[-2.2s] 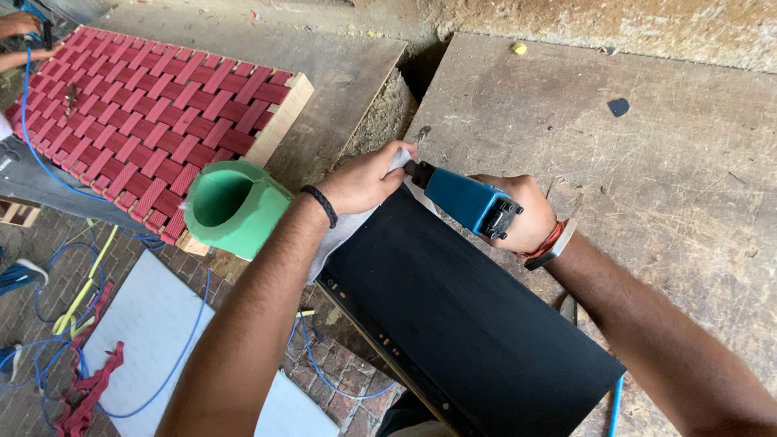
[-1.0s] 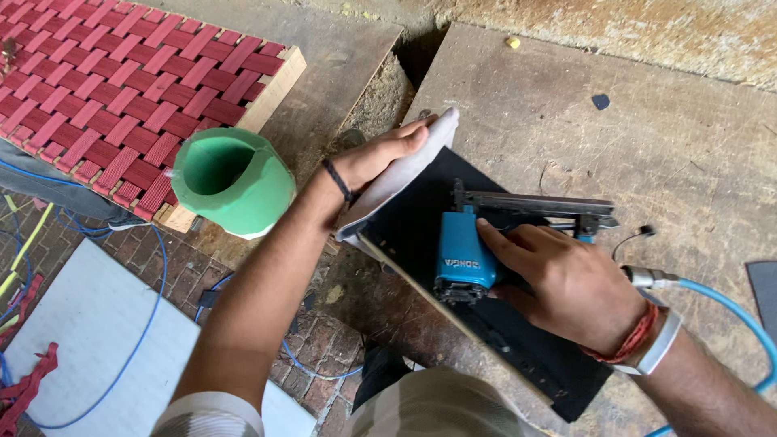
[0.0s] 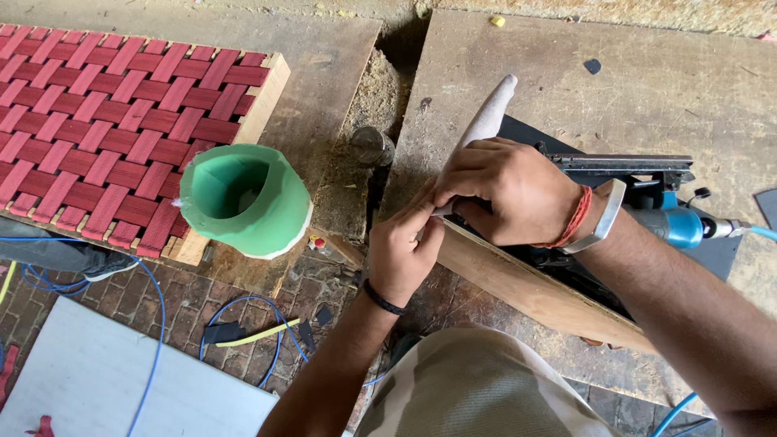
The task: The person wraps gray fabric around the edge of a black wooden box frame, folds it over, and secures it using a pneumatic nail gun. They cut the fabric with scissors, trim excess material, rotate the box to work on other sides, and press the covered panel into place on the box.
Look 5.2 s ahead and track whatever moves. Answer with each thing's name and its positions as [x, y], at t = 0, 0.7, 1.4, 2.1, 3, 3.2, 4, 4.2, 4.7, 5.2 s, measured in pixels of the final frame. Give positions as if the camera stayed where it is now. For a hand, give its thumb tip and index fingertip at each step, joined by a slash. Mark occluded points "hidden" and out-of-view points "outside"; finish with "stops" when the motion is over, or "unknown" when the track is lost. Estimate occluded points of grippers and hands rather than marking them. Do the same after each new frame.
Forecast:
black wooden box frame: [565, 267] [570, 266] [568, 260] [568, 263] [556, 267] [562, 267] [556, 274] [558, 265] [561, 245] [563, 248]
blue pneumatic nail gun: [631, 194] [631, 194] [568, 217] [516, 154] [508, 176] [511, 174] [506, 185] [553, 196] [610, 176] [587, 75]
gray fabric cover: [477, 140] [458, 154] [463, 153] [448, 171] [442, 178] [440, 180] [425, 201] [446, 172] [444, 181] [426, 192]
left hand: [436, 213]/[440, 180] [433, 214]/[426, 169] [434, 224]/[427, 165] [440, 224]/[435, 155] [430, 233]/[428, 160] [427, 241]/[428, 161] [395, 202]/[426, 165] [400, 177]/[439, 148] [477, 137]/[471, 92] [461, 155]/[464, 91]
right hand: [456, 208]/[443, 198] [465, 228]/[464, 214] [588, 231]/[539, 178] [548, 166]/[525, 159] [532, 177]/[478, 186] [534, 180]/[487, 186] [530, 189]/[486, 193] [564, 198]/[503, 198] [593, 196]/[541, 184] [589, 99]/[531, 98]

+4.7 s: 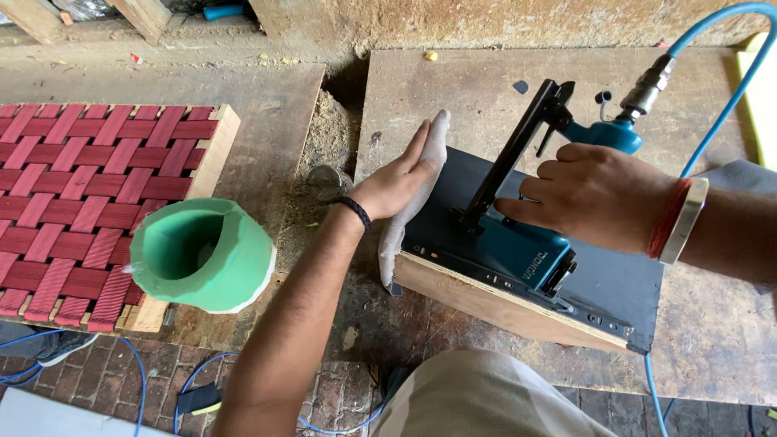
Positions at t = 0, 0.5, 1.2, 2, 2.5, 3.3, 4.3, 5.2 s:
black wooden box frame: [528, 249] [531, 252] [528, 259] [530, 257] [533, 257] [527, 255] [521, 261] [486, 257]
blue pneumatic nail gun: [552, 182] [515, 96] [482, 115] [477, 151] [470, 163] [527, 107] [510, 93] [609, 227]
gray fabric cover: [410, 204] [395, 217] [390, 228] [398, 214] [397, 212] [399, 205] [394, 209] [384, 153]
left hand: [434, 160]/[423, 119] [422, 177]/[416, 119] [425, 195]/[414, 121] [400, 191]/[410, 163] [393, 187]/[408, 162] [426, 180]/[416, 136] [420, 188]/[412, 132] [389, 172]/[370, 160]
right hand: [547, 201]/[498, 196] [526, 114]/[475, 119] [498, 135]/[462, 133] [489, 168]/[446, 173] [486, 177]/[448, 184] [537, 133]/[483, 133] [512, 117]/[488, 109] [588, 247]/[594, 206]

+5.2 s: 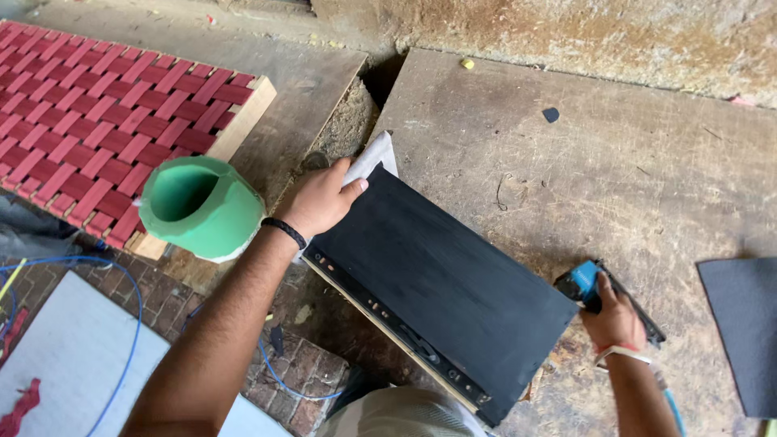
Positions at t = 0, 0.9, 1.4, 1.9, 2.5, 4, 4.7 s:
black wooden box frame: [437, 291] [413, 253] [339, 275] [398, 214] [367, 267] [358, 346] [358, 346]
blue pneumatic nail gun: [603, 297] [594, 323] stops
gray fabric cover: [364, 164] [320, 154] [289, 160] [397, 312] [373, 390] [424, 361] [438, 366]
large metal scissors: hidden [499, 377] [499, 377] [499, 377] [499, 377] [512, 347] outside
left hand: [362, 183]/[351, 167] [302, 281]/[310, 249] [290, 303]/[287, 255] [337, 246]/[335, 212] [308, 277]/[301, 237] [349, 416]/[354, 408] [429, 403]/[424, 409]
right hand: [579, 310]/[601, 269] [553, 238]/[522, 236] [398, 223]/[391, 223] [438, 217]/[432, 219] [398, 263]/[388, 247] [489, 359]/[495, 374] outside

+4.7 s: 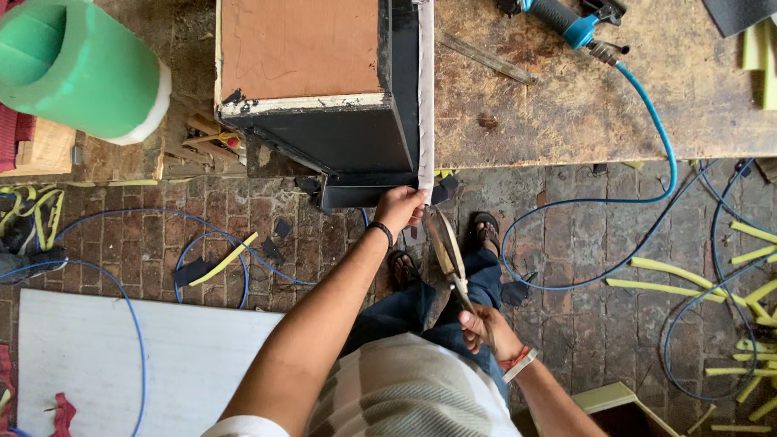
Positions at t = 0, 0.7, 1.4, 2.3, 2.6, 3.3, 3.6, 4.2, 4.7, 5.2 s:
gray fabric cover: [425, 146] [424, 153] [421, 139] [413, 126] [412, 121] [375, 176] [379, 178] [378, 176] [380, 180] [378, 184]
large metal scissors: [454, 273] [426, 257] [461, 250] [471, 195] [471, 190] [421, 185] [416, 192] [398, 189] [400, 193] [388, 234]
left hand: [429, 187]/[427, 197] [427, 195]/[425, 200] [419, 197]/[419, 202] [410, 181]/[409, 189] [409, 180]/[405, 189] [326, 191]/[321, 199] [338, 176]/[324, 171] [340, 176]/[335, 178] [338, 182]/[334, 183] [327, 177]/[324, 184]
right hand: [459, 306]/[463, 322] [418, 282]/[421, 304] [470, 276]/[488, 293] [491, 219]/[510, 224] [488, 216]/[506, 219] [434, 203]/[455, 217] [426, 211]/[453, 223] [407, 207]/[435, 214] [414, 220]/[438, 220] [399, 251]/[421, 269]

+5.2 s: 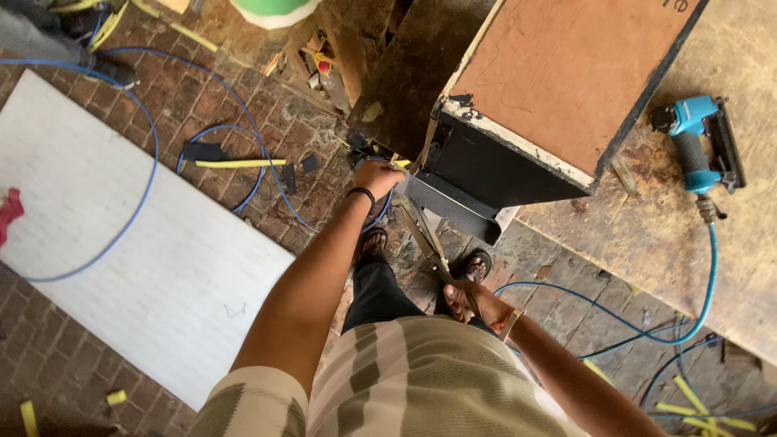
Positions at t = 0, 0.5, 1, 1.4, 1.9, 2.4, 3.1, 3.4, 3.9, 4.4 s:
gray fabric cover: [452, 209] [460, 223] [458, 227] [459, 229] [460, 229] [460, 228] [459, 222] [460, 217] [460, 214] [455, 226]
large metal scissors: [435, 255] [403, 249] [400, 249] [409, 245] [413, 242] [427, 265] [451, 249] [449, 236] [436, 225] [470, 290]
left hand: [407, 171]/[398, 175] [414, 192]/[415, 195] [415, 195]/[416, 199] [413, 196]/[415, 197] [413, 198]/[410, 205] [401, 196]/[391, 173] [413, 205]/[413, 211] [414, 204]/[414, 207] [407, 203]/[406, 207] [395, 215]/[394, 218]
right hand: [441, 278]/[446, 301] [382, 272]/[378, 286] [380, 267]/[383, 288] [385, 264]/[393, 286] [402, 254]/[398, 279] [420, 294]/[415, 301] [440, 274]/[445, 284] [442, 262]/[453, 270] [428, 257]/[456, 267] [454, 327]/[467, 333]

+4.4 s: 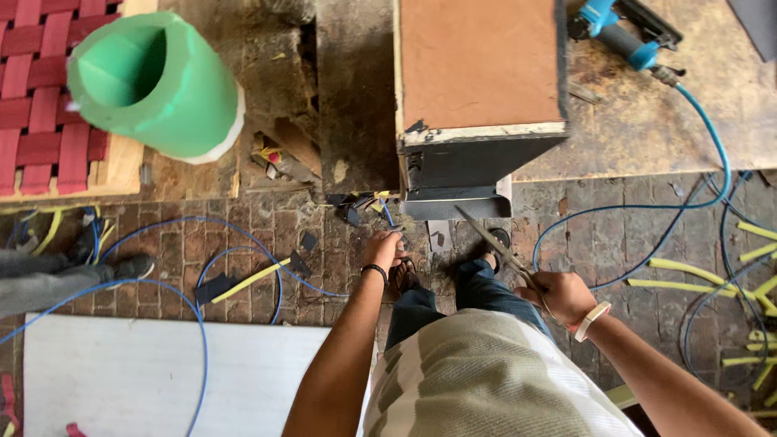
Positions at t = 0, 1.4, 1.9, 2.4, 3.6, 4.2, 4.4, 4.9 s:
black wooden box frame: [480, 97] outside outside [461, 6] [520, 20] [508, 8] stops
gray fabric cover: [456, 208] [345, 194] [261, 58] outside [342, 78] [360, 66] [362, 67] [355, 65]
large metal scissors: [504, 252] [595, 93] stops
left hand: [400, 230]/[401, 233] [272, 130]/[284, 142] outside outside outside outside outside outside
right hand: [512, 292]/[527, 291] outside outside [529, 154]/[567, 106] outside outside outside outside

